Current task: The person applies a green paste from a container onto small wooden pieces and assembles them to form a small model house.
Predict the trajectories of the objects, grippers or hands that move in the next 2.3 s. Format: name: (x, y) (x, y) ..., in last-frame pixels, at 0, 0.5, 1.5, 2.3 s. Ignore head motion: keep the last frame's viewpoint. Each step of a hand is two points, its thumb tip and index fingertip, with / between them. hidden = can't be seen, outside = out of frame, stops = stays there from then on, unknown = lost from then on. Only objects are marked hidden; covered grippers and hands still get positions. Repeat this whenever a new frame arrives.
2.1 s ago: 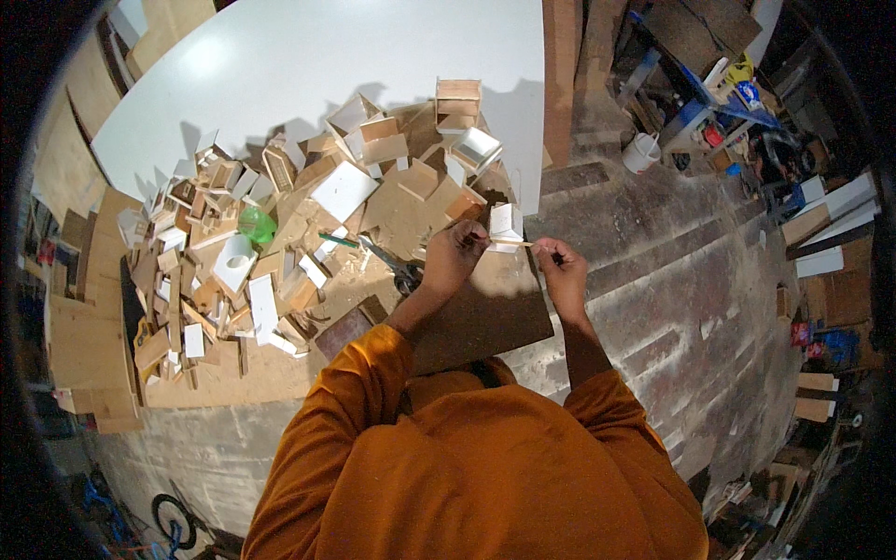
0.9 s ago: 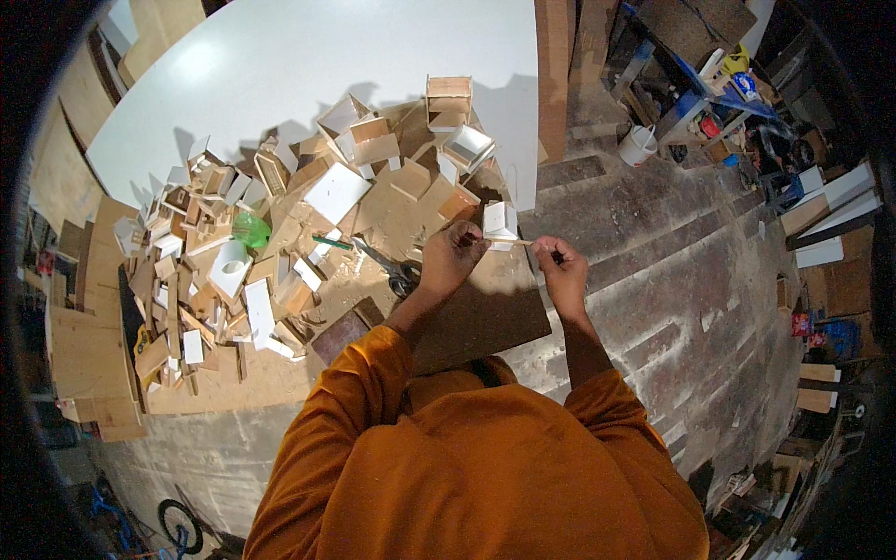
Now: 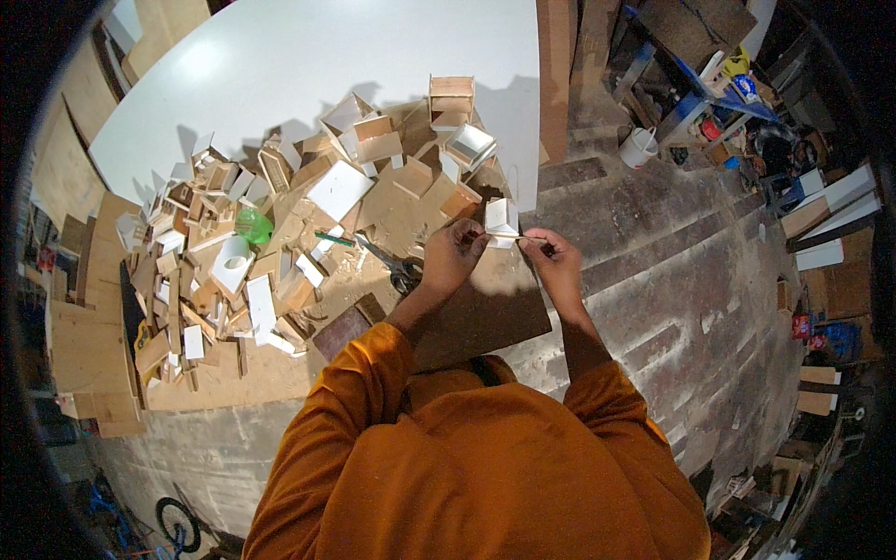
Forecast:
thin wooden strip: (511, 237) (506, 236) (499, 273) (375, 312)
left hand: (486, 238)/(478, 233) (484, 237)/(477, 232) (486, 278)/(484, 255) (365, 331)/(367, 328)
right hand: (524, 244)/(526, 236) (521, 242)/(521, 236) (508, 277)/(506, 273) (418, 292)/(421, 275)

